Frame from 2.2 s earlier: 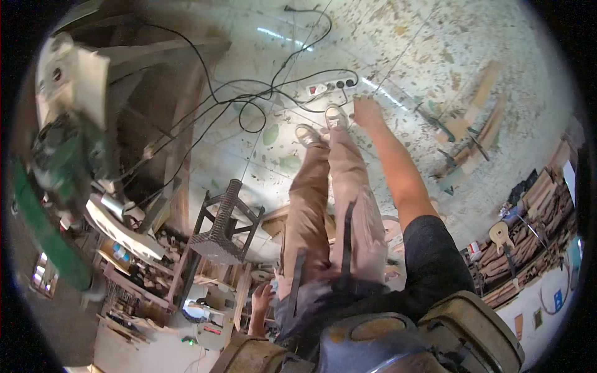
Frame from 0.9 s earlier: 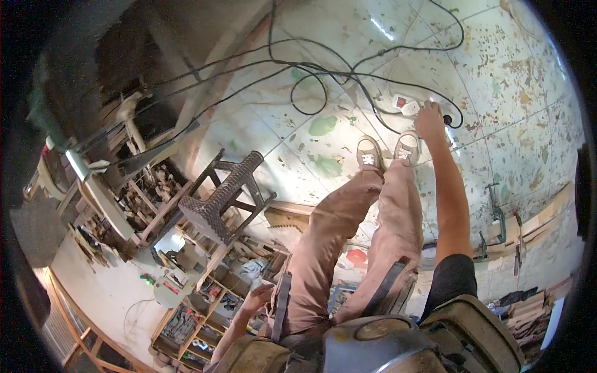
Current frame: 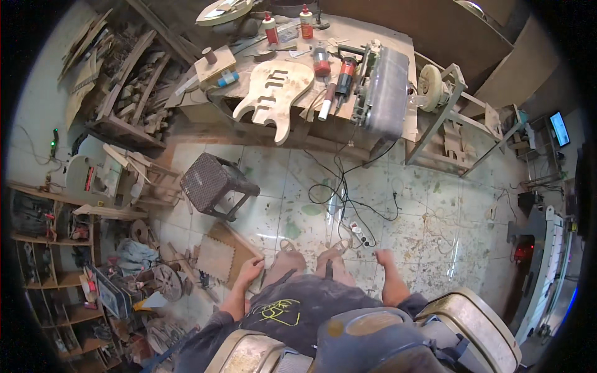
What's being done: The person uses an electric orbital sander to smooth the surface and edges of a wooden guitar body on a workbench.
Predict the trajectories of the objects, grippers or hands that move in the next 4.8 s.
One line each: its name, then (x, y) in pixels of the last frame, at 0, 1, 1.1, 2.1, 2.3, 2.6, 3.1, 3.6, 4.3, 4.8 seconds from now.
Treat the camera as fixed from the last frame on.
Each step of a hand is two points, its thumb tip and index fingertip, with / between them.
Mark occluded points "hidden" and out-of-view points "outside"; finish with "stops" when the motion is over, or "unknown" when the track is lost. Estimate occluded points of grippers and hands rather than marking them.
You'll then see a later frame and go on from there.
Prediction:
left hand: (264, 261)/(262, 260) (224, 142)/(227, 147) (222, 138)/(225, 143) (204, 78)/(210, 85) (209, 79)/(214, 86) (207, 96)/(213, 98) (227, 126)/(227, 128) (217, 103)/(215, 116) (193, 119)/(208, 119) (171, 113)/(176, 117)
right hand: (372, 253)/(375, 253) (287, 126)/(285, 132) (287, 126)/(285, 133) (299, 129)/(299, 137) (308, 129)/(310, 136) (276, 98)/(280, 102) (235, 140)/(239, 148) (226, 164)/(232, 163) (165, 94)/(172, 104) (208, 62)/(222, 56)

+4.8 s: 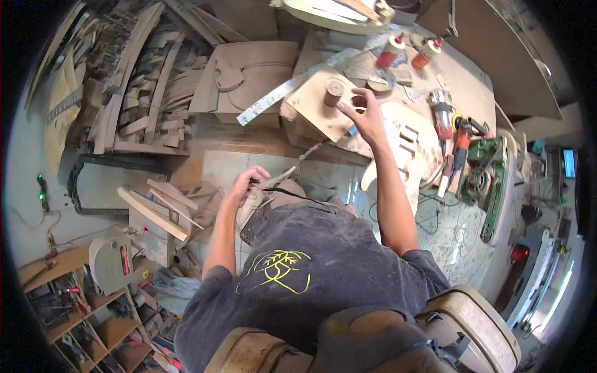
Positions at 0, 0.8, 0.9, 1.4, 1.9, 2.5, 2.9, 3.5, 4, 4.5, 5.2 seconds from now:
wooden spindle sander with blue motor: (327, 104) (329, 108) (331, 108) (328, 106) (323, 84) (322, 87) (322, 87) (322, 87) (322, 87) (322, 87) hidden
left hand: (259, 172)/(267, 177) (290, 171)/(292, 162) (299, 175)/(300, 168) (324, 168)/(321, 163) (235, 156)/(231, 157) (235, 118)/(226, 113) (262, 197)/(250, 194) (326, 310)/(320, 315) (317, 313)/(310, 317) (336, 316)/(335, 315) (324, 303)/(322, 306)
right hand: (336, 108)/(350, 95) (325, 97)/(333, 89) (322, 99)/(331, 92) (318, 97)/(327, 94) (317, 66)/(334, 67) (405, 182)/(409, 182) (418, 155)/(423, 149) (321, 194)/(315, 182) (281, 268)/(275, 262) (285, 285)/(282, 276) (274, 231)/(272, 225)

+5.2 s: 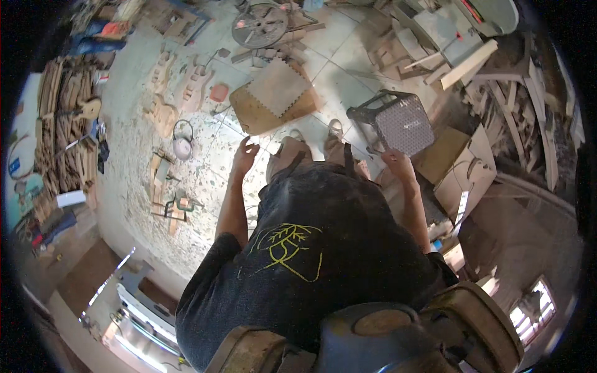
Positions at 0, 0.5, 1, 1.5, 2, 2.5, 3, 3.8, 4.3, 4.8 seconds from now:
left hand: (256, 147)/(247, 138) (253, 198)/(247, 195) (266, 200)/(261, 197) (251, 182)/(244, 180) (269, 181)/(265, 174) (268, 105)/(264, 103) (273, 113)/(279, 110) (273, 37)/(275, 41) (291, 1)/(292, 6) (296, 10)/(296, 17)
right hand: (381, 155)/(383, 152) (355, 135)/(356, 132) (343, 124)/(343, 125) (358, 125)/(356, 126) (360, 114)/(359, 115) (369, 92)/(369, 94) (359, 46)/(359, 49) unknown

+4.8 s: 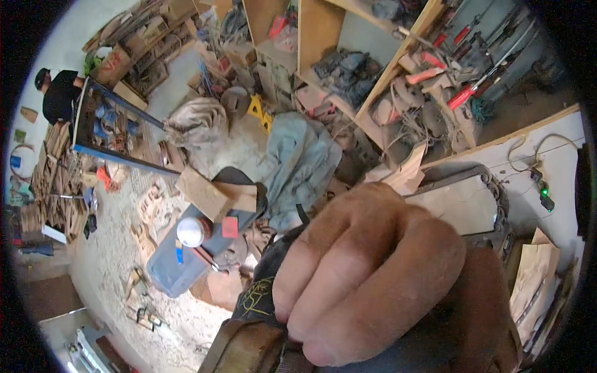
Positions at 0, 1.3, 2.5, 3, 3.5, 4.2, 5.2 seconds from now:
orange and black orbital sander: (396, 9) (396, 9) (396, 9) (396, 9) (396, 9) (407, 11) outside
left hand: (255, 248)/(256, 248) (243, 246)/(243, 248) (238, 239)/(238, 242) (239, 236)/(239, 240) (243, 245)/(245, 248) (271, 317)/(273, 315) (283, 299)/(289, 298)
right hand: outside (366, 177)/(373, 170) (373, 142)/(374, 138) (363, 99)/(368, 75) (369, 5)/(384, 0) outside unknown

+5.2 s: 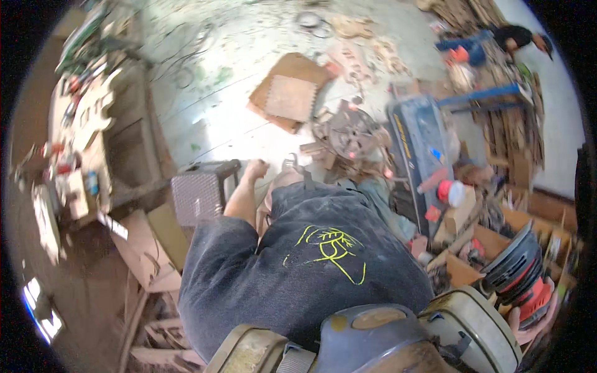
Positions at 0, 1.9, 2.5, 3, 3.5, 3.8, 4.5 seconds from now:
orange and black orbital sander: (521, 278) (97, 28) (87, 33) (97, 18) (79, 25) (86, 6) (79, 16)
left hand: (275, 164)/(271, 169) (135, 55)/(143, 49) (120, 57)/(125, 56) (126, 37)/(138, 36) (119, 49)/(122, 44) (148, 38)/(160, 37) (154, 45)/(155, 37)
right hand: (516, 310)/(552, 295) (117, 16)/(120, 5) (102, 21)/(102, 14) (113, 14)/outside (105, 11)/(102, 3) outside outside

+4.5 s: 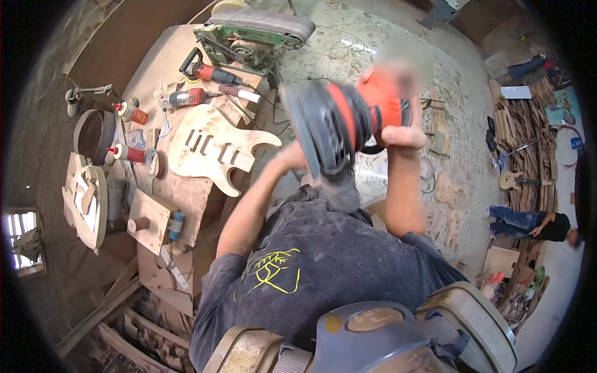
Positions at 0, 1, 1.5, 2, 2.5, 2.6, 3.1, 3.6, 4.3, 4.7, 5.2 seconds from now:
orange and black orbital sander: (347, 117) (394, 93) (374, 138) (376, 79) (354, 130) (356, 122) (326, 162) (300, 187) (297, 177) (290, 151) (270, 107)
left hand: (324, 162)/(329, 147) (349, 192)/(352, 186) (309, 84)/(309, 97) (345, 191)/(340, 190) (332, 151)/(337, 141) (340, 167)/(344, 156) (311, 166)/(321, 158) (263, 188)/(290, 179) (273, 185)/(288, 177) (277, 167)/(285, 150) (294, 153)/(282, 149)
right hand: (390, 132)/(391, 70) (416, 121)/(443, 82) (391, 154)/(397, 111) (387, 95)/(408, 69) (387, 147)/(391, 101) (386, 141)/(393, 107) (342, 179)/(352, 166) (359, 232)/(362, 227) (400, 177)/(392, 178) (316, 154)/(304, 136) (282, 91)/(277, 82)

